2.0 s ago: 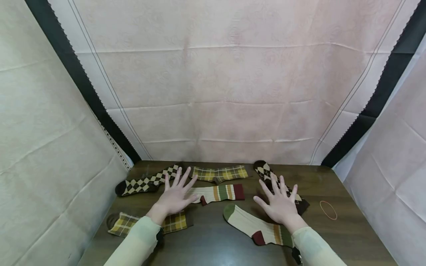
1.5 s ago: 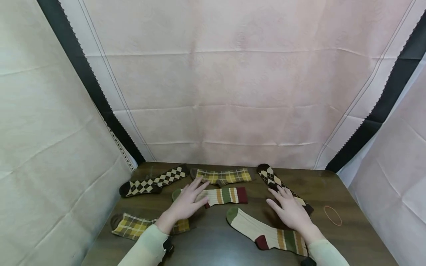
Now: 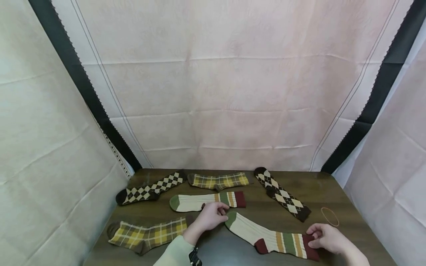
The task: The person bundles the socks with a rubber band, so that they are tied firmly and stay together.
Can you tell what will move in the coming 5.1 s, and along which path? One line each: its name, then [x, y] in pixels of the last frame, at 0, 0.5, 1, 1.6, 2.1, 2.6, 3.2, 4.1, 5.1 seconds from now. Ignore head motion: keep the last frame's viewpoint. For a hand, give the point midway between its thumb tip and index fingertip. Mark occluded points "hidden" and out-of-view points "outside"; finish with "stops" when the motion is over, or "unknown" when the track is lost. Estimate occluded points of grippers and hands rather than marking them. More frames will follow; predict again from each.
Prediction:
cream striped sock with green toe: [268, 239] [267, 239] [267, 239] [263, 237] [255, 237] [248, 238] stops
left hand: [227, 214] [229, 215] [225, 216] [221, 221] [211, 228] [205, 230] stops
right hand: [306, 239] [306, 239] [306, 238] [299, 231] [290, 224] [283, 223] stops

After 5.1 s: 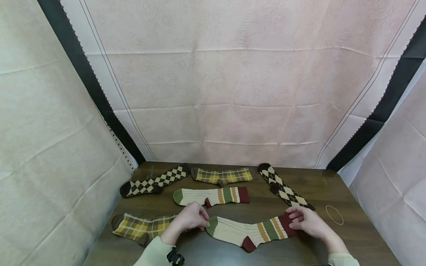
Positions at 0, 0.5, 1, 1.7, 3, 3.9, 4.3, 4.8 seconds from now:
left hand: [207, 224] [206, 217] [197, 204] [173, 190] [174, 197] stops
right hand: [286, 220] [283, 214] [267, 204] [245, 193] stops

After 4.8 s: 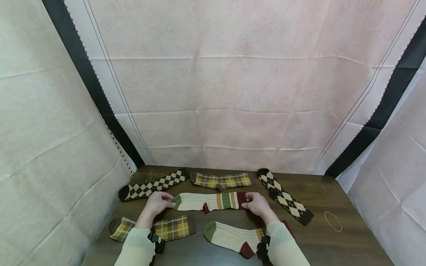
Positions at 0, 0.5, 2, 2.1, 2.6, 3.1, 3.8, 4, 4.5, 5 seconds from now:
cream striped sock with green toe: [210, 201] [211, 201] [223, 202] [225, 202] [236, 208] [245, 221] [251, 236] stops
left hand: [173, 202] [173, 200] [186, 191] [188, 191] [197, 195] [205, 206] [211, 222] [210, 224] [208, 230] [207, 232]
right hand: [243, 200] [242, 201] [260, 198] [263, 198] [274, 203] [288, 215] [292, 224] [291, 225] stops

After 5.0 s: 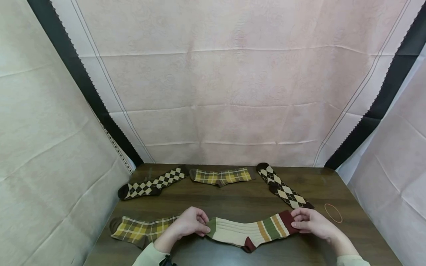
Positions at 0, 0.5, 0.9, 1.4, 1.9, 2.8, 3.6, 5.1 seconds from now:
cream striped sock with green toe: [250, 233] [250, 233] [250, 232] [249, 229] [246, 225] [246, 224] stops
left hand: [208, 228] [208, 223] [209, 227] [209, 218] [207, 213] [206, 212] [174, 208] [129, 218]
right hand: [291, 221] [290, 220] [289, 224] [289, 220] [286, 217] [285, 217] [261, 195] [188, 208]

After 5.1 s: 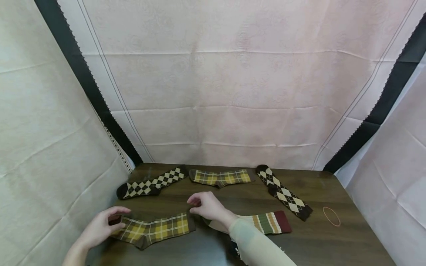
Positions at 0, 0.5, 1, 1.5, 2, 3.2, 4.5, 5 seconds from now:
yellow plaid sock: [149, 231] [148, 231] [149, 231] [148, 231] [148, 232] [151, 224] [157, 211] [177, 202]
left hand: [128, 217] [120, 218] [117, 220] [113, 219] [112, 221] [113, 219] [118, 205] [140, 193]
right hand: [188, 208] [185, 216] [186, 217] [187, 219] [188, 219] [186, 206] [193, 196] [216, 192]

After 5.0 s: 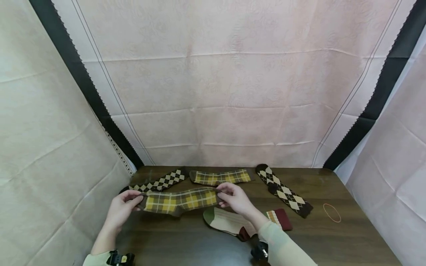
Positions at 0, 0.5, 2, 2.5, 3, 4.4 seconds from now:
yellow plaid sock: [178, 202] [210, 201] [245, 224] [245, 224] [245, 224] [240, 223]
left hand: [141, 195] [171, 191] [210, 211] [210, 212] [208, 212] [204, 212]
right hand: [216, 192] [251, 193] [285, 214] [285, 215] [285, 216] [279, 215]

